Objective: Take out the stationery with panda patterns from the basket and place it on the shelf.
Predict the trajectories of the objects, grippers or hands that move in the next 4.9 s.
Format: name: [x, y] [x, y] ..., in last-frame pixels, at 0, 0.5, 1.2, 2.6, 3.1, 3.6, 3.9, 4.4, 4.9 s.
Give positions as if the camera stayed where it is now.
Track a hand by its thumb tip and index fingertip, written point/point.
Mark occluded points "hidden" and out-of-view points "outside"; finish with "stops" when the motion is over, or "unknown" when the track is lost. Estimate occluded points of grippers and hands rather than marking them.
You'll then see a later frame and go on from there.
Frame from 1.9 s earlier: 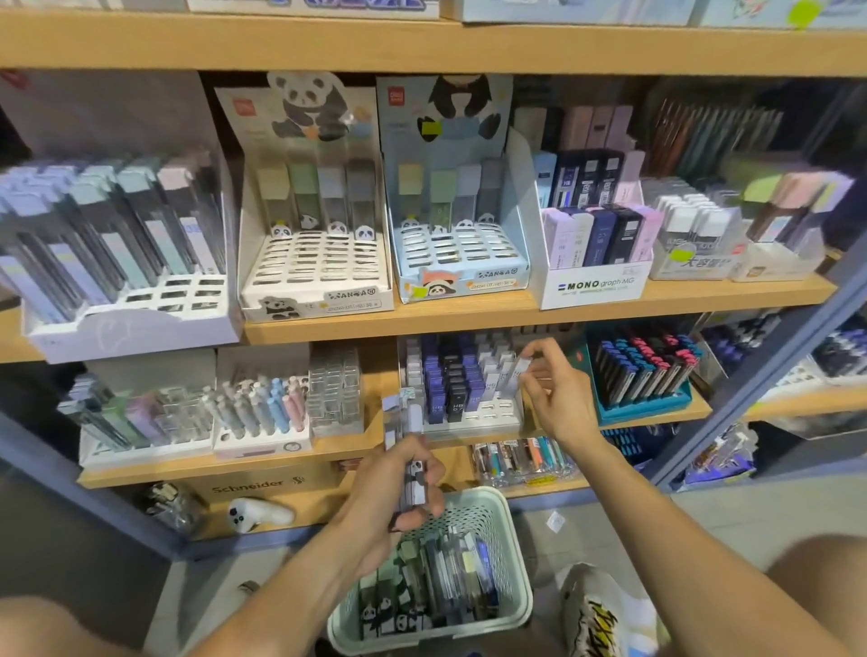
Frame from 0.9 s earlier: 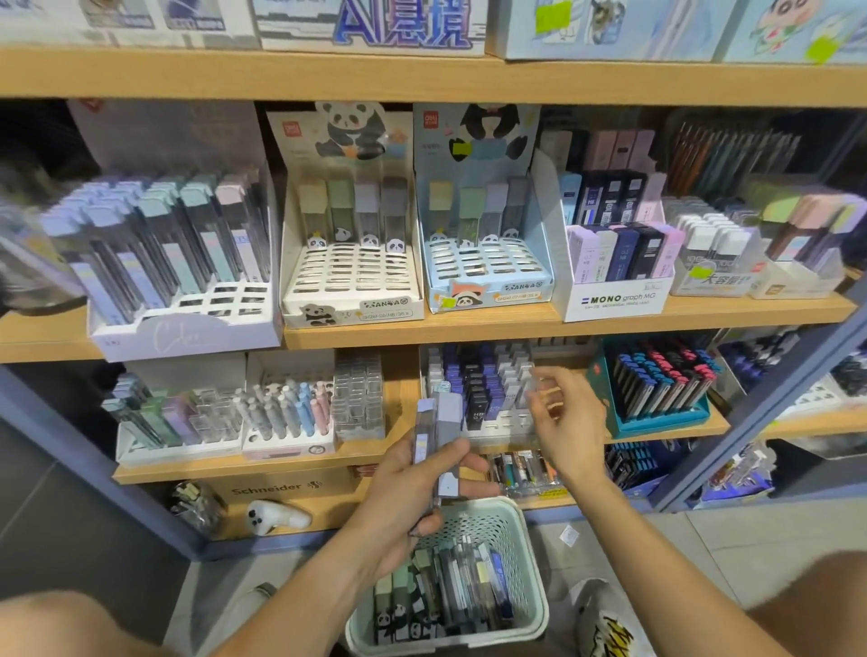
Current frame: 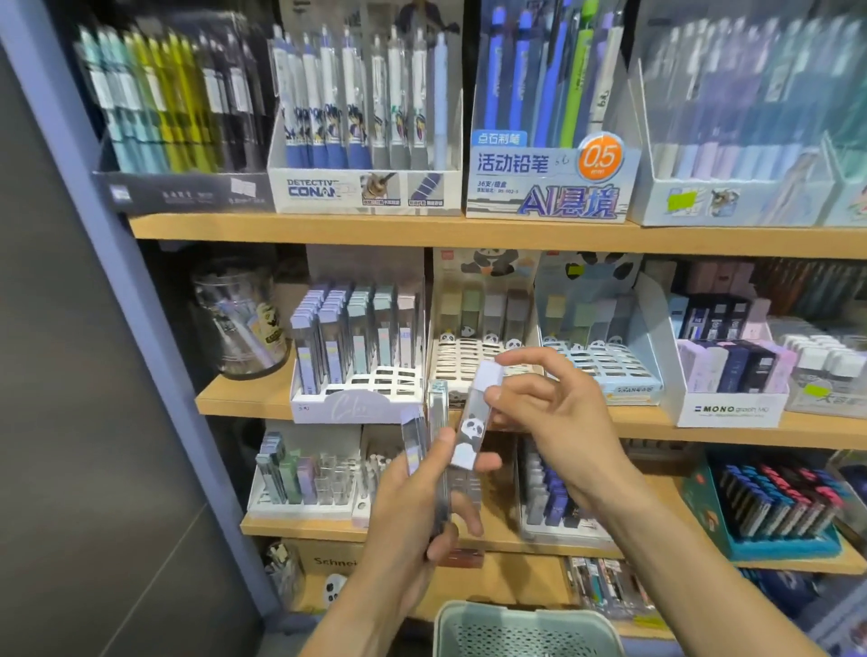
bunch of pastel lead cases: [428, 440] [402, 420] [423, 411] [411, 412] [334, 409] [349, 424] [357, 419] [351, 412] [349, 415]
lavender panda lead case: [475, 415] [513, 301] [495, 311] [485, 317] stops
mint-capped lead case: [439, 409] [412, 389] [437, 383] [434, 396] [385, 339] [386, 324] [379, 325] [383, 329] [377, 335]
purple-capped lead case: [413, 444] [385, 407] [407, 405] hidden hidden hidden hidden [344, 409] [342, 412]
left hand: [455, 431]/[460, 439] [427, 421]/[420, 418] [456, 417]/[438, 415] [435, 399]/[459, 406] [360, 388]/[369, 405] [338, 411]/[383, 406] [347, 404]/[384, 402] [350, 399]/[373, 398] [350, 399]/[369, 394]
right hand: [489, 390]/[498, 363] [528, 294]/[530, 287] [512, 306]/[510, 284] [442, 364]/[442, 338] [392, 305]/[402, 281] [390, 298]/[395, 275] [385, 300]/[383, 278] [391, 302]/[390, 280] [392, 316]/[373, 293]

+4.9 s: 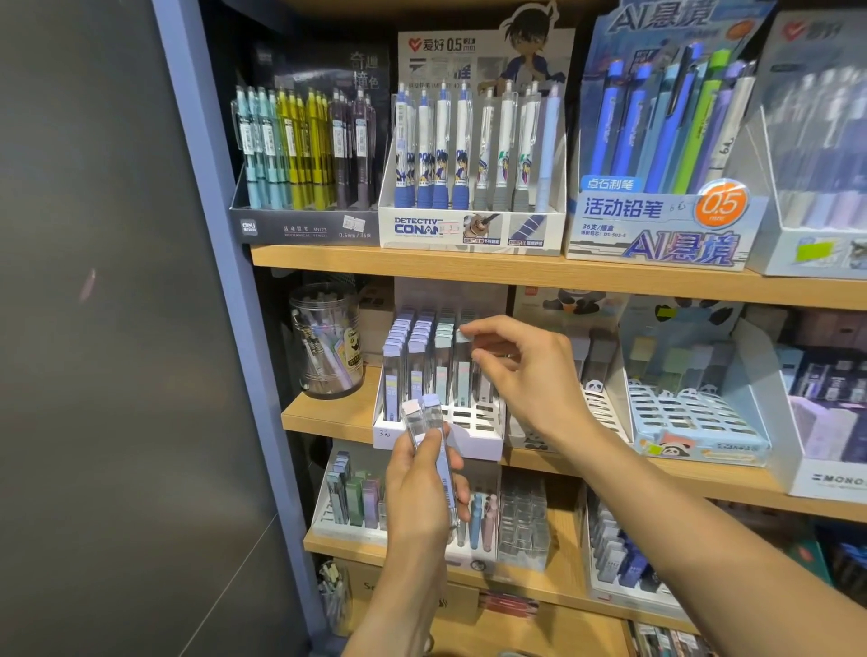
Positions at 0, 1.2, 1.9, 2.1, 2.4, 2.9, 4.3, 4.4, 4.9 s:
purple-capped lead case: [439, 447] [428, 367] [419, 381] [417, 371] [414, 381] stops
pink-capped lead case: [415, 423] [394, 441] [400, 440] [410, 428] [417, 420] [501, 397] [491, 370] [489, 375] [493, 379]
left hand: [434, 431]/[451, 427] [391, 460]/[431, 442] [394, 450]/[432, 432] [406, 450]/[417, 426] [419, 443]/[411, 417] [489, 433]/[471, 407] [497, 445]/[480, 393] [495, 449]/[479, 395] [564, 557]/[564, 533]
right hand: [479, 350]/[463, 327] [442, 338]/[446, 325] [426, 355]/[426, 342] [429, 363]/[423, 340] [429, 373]/[413, 342] [500, 387]/[523, 346] [506, 376]/[503, 335] [502, 382]/[496, 338] [594, 573]/[599, 544]

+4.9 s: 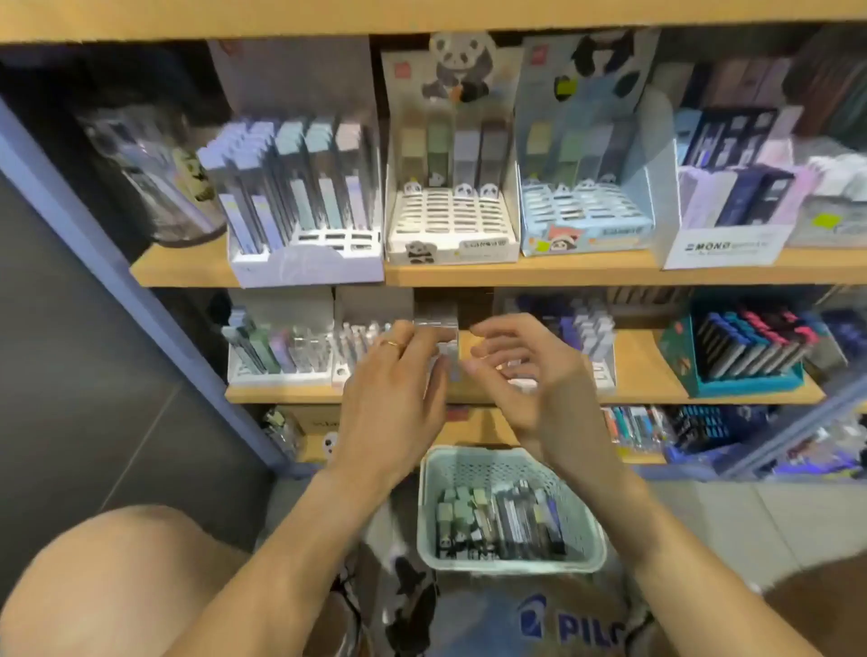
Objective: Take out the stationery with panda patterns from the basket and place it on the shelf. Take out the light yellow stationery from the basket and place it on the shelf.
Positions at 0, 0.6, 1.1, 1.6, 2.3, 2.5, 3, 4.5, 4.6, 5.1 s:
bunch of assorted lead cases: hidden [520, 518] [527, 506] [526, 503] [512, 512] [507, 514] [504, 363] [442, 294] [441, 295] [437, 290]
dark grey panda lead case: hidden hidden hidden hidden [529, 534] [530, 524] [553, 360] [502, 143] [502, 149] [498, 153]
pale grey HB lead case: hidden hidden hidden hidden hidden hidden [525, 328] [450, 247] [449, 246] [444, 241]
left hand: [445, 358]/[447, 338] [508, 510]/[494, 505] [542, 512]/[524, 526] [555, 515]/[505, 516] [531, 509]/[516, 521] [525, 507]/[522, 517] [568, 354]/[524, 352] [483, 279]/[460, 266] [481, 279]/[458, 265] [483, 267]/[452, 264]
right hand: [469, 365]/[474, 339] [540, 535]/[551, 534] [555, 513]/[551, 518] [562, 507]/[542, 515] [525, 506]/[528, 498] [525, 491]/[530, 489] [557, 342]/[561, 335] [505, 143]/[532, 131] [503, 151]/[523, 123] [504, 143]/[525, 133]

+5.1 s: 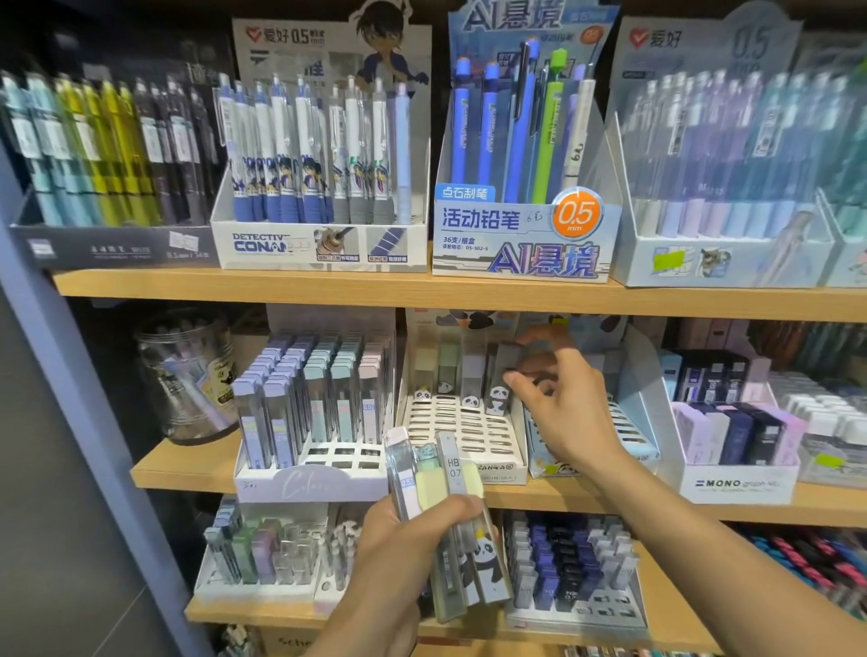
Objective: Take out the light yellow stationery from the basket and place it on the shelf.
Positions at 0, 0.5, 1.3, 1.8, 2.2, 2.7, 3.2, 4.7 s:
bunch of assorted lead cases: [443, 523] [442, 518] [452, 526] [447, 526] [449, 524] [450, 514] [449, 514] [473, 547]
light yellow panda lead case: [484, 536] [482, 532] [499, 538] [512, 506] [577, 374] [538, 375] [542, 379] [545, 389]
pale grey HB lead case: [452, 469] [451, 462] [468, 474] [466, 476] [469, 474] [472, 468] [470, 466] [537, 489]
light yellow panda lead case: [440, 542] [440, 537] [455, 547] [453, 551] [455, 545] [458, 536] [456, 537] [483, 573]
left hand: [492, 509]/[459, 486] [484, 505]/[460, 479] [506, 510]/[494, 483] [501, 518]/[486, 497] [510, 515]/[492, 497] [512, 504]/[496, 481] [507, 505]/[493, 479] [538, 551]/[521, 539]
right hand: [508, 370]/[526, 361] [503, 380]/[505, 348] [497, 500]/[496, 472] [521, 482]/[522, 442] [585, 363]/[603, 347] [546, 368]/[538, 345] [550, 377]/[547, 357] [537, 486]/[543, 446]

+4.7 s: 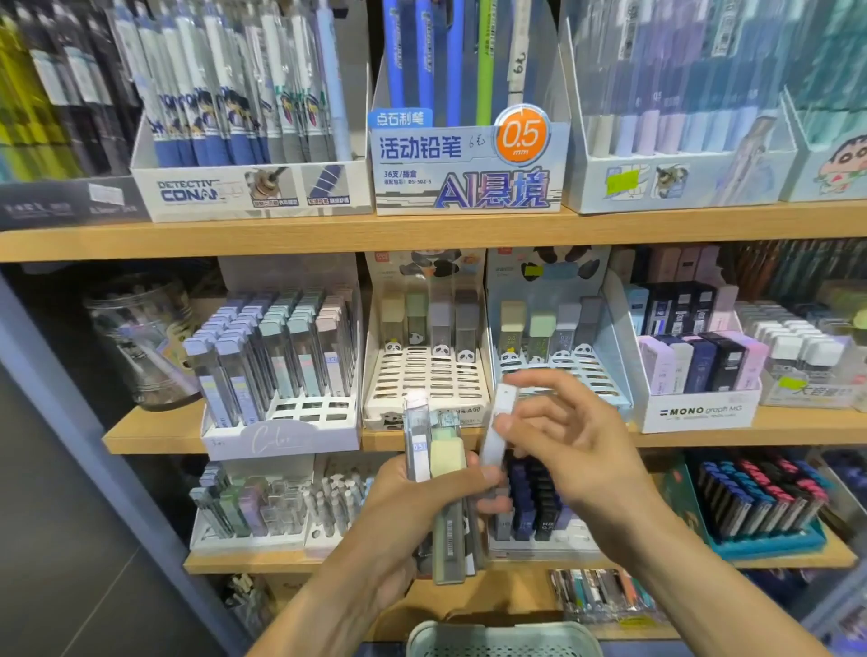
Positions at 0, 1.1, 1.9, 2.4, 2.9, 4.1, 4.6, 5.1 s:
bunch of assorted lead cases: [439, 485] [519, 596] [510, 588] [493, 592] [491, 592] [454, 546] [454, 535] [450, 533]
pale grey HB lead case: [497, 427] [601, 509] [584, 507] hidden hidden hidden hidden hidden
light yellow panda lead case: [448, 508] [527, 602] [526, 597] [507, 598] [513, 599] [531, 320] [508, 328] [512, 327]
left hand: [499, 484]/[486, 475] [570, 576]/[555, 585] [563, 557]/[548, 583] [547, 556]/[534, 578] [541, 554]/[533, 576] [503, 498]/[491, 535] [506, 509]/[502, 528] [506, 508]/[504, 518]
right hand: [498, 423]/[503, 385] [610, 510]/[605, 493] [620, 545]/[590, 478] [547, 553]/[558, 526] [512, 598]/[524, 563] [535, 313]/[559, 277] [514, 323]/[519, 295] [520, 324]/[526, 295]

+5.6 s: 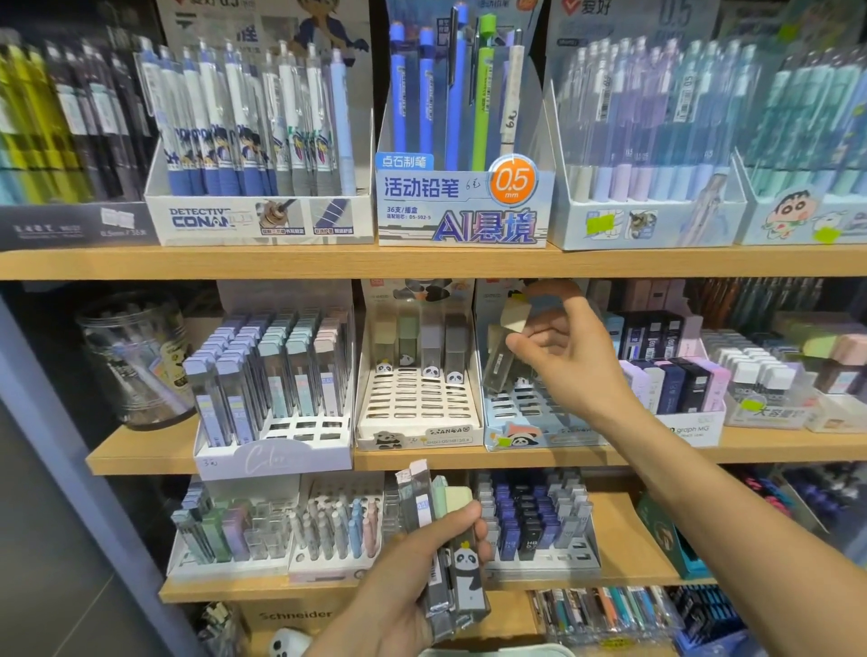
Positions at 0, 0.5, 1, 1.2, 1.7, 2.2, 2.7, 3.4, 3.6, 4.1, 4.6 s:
light yellow panda lead case: [507, 345] [496, 482] [526, 392] [520, 342] [497, 351] [498, 358] [500, 358] [500, 358] [500, 358] [500, 358] hidden
light yellow panda lead case: [465, 553] [458, 552] [457, 546] [463, 551] [462, 548] [454, 545] [468, 539] [522, 487] [528, 403] [515, 351] [499, 360]
left hand: [495, 520]/[494, 536] [492, 507]/[508, 516] [487, 502]/[500, 508] [494, 505]/[503, 511] [496, 509]/[499, 509] [489, 501]/[492, 513] [487, 501]/[504, 522] [497, 497]/[485, 539] [499, 507]/[479, 546] [484, 490]/[464, 548] [494, 498]/[467, 546]
right hand: [512, 336]/[530, 305] [502, 469]/[509, 429] [535, 367]/[555, 344] [516, 318]/[543, 317] [482, 336]/[506, 327] [510, 356]/[508, 337] [476, 518]/[481, 477] [524, 485]/[527, 420] [534, 398]/[539, 350] [520, 345]/[538, 334] [505, 359]/[501, 331]

